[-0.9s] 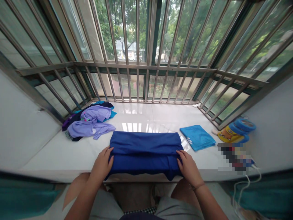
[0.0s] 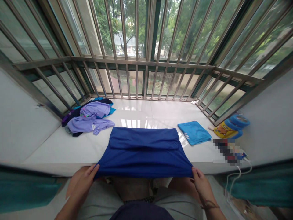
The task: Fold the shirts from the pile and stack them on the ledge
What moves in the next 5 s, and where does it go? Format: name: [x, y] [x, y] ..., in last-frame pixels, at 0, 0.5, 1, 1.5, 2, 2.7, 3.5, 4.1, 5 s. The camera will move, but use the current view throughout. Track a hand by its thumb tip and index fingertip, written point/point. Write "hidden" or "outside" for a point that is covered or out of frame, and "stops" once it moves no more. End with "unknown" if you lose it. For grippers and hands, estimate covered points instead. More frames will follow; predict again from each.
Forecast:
dark blue shirt: [144, 153] [145, 157] [147, 144] [146, 144] [146, 142] [159, 143] [143, 143] [146, 142] [191, 121]
right hand: [190, 166]/[187, 169] [197, 169]/[197, 164] [179, 137]/[182, 134] [178, 142]/[182, 142] [183, 138]/[181, 139] [191, 134]/[194, 137] [120, 157]/[125, 144] [142, 144]/[140, 141] [204, 110]/[205, 110]

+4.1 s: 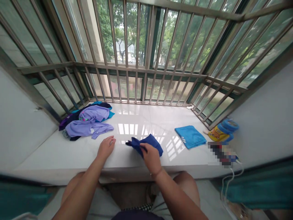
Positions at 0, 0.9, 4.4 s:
dark blue shirt: [147, 145] [188, 125] [194, 135]
lavender printed T-shirt: [90, 123] [90, 123] [153, 193]
left hand: [114, 140]/[116, 140] [114, 140]/[115, 141] [131, 176]/[132, 173]
right hand: [142, 147]/[139, 144] [199, 115]/[200, 115] [162, 181]/[154, 169]

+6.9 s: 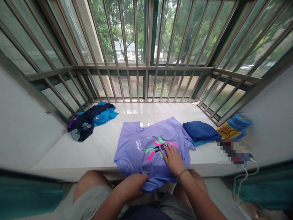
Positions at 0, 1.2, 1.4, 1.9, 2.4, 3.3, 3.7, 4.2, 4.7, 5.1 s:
lavender printed T-shirt: [152, 151] [143, 157] [136, 157] [156, 178] [147, 166] [147, 146] [142, 150] [138, 151] stops
left hand: [140, 197]/[149, 184] [93, 178]/[101, 171] [91, 171]/[97, 167] [91, 172]/[97, 163] unknown
right hand: [164, 154]/[164, 146] [145, 138]/[143, 137] [163, 137]/[161, 137] [227, 195]/[227, 184] [203, 144]/[203, 137] [159, 147]/[159, 139] [156, 159]/[156, 150] [176, 140]/[177, 135] [184, 143]/[183, 145] [181, 144]/[184, 141]

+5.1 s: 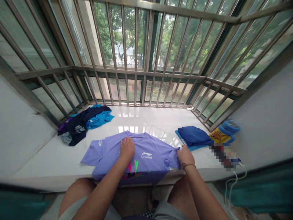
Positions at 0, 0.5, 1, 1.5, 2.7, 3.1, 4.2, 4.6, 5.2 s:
lavender printed T-shirt: [135, 157] [132, 158] [132, 157] [132, 155] [139, 152] [135, 152] [140, 154] stops
left hand: [133, 144]/[133, 138] [151, 141]/[150, 134] [151, 141]/[149, 133] [151, 138]/[150, 131] [126, 129]/[124, 124] [100, 137]/[97, 138] [111, 148]/[113, 149] [109, 151]/[110, 144] [106, 148]/[110, 146]
right hand: [177, 149]/[179, 146] [179, 151]/[179, 148] [178, 153]/[181, 151] [149, 149]/[150, 141] [150, 139]/[153, 132] [150, 138]/[153, 132] unknown

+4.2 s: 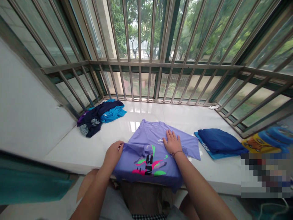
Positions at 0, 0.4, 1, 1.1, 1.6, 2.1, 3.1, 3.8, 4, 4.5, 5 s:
left hand: [123, 144]/[125, 145] [121, 147]/[123, 140] [119, 143]/[123, 141] [118, 143]/[123, 141] [117, 144]/[121, 145] [119, 142]/[121, 142] [117, 140]/[118, 139] [117, 159]/[116, 163] [110, 158]/[110, 161] [117, 173]/[116, 175] [119, 184]/[118, 188]

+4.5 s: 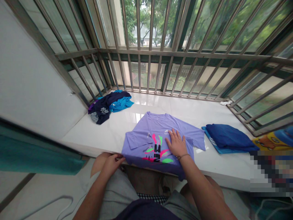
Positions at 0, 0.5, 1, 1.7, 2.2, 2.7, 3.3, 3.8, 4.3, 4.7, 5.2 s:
left hand: [124, 158]/[123, 159] [126, 167]/[125, 170] [158, 142]/[158, 135] unknown
right hand: [167, 138]/[169, 131] [166, 138]/[168, 131] [202, 151]/[200, 154] [196, 153]/[195, 156] [198, 160]/[198, 163] [201, 158]/[200, 160] [204, 159]/[203, 162] [196, 157]/[196, 160] [195, 152]/[195, 154] [194, 152]/[193, 145] [196, 137]/[203, 140]

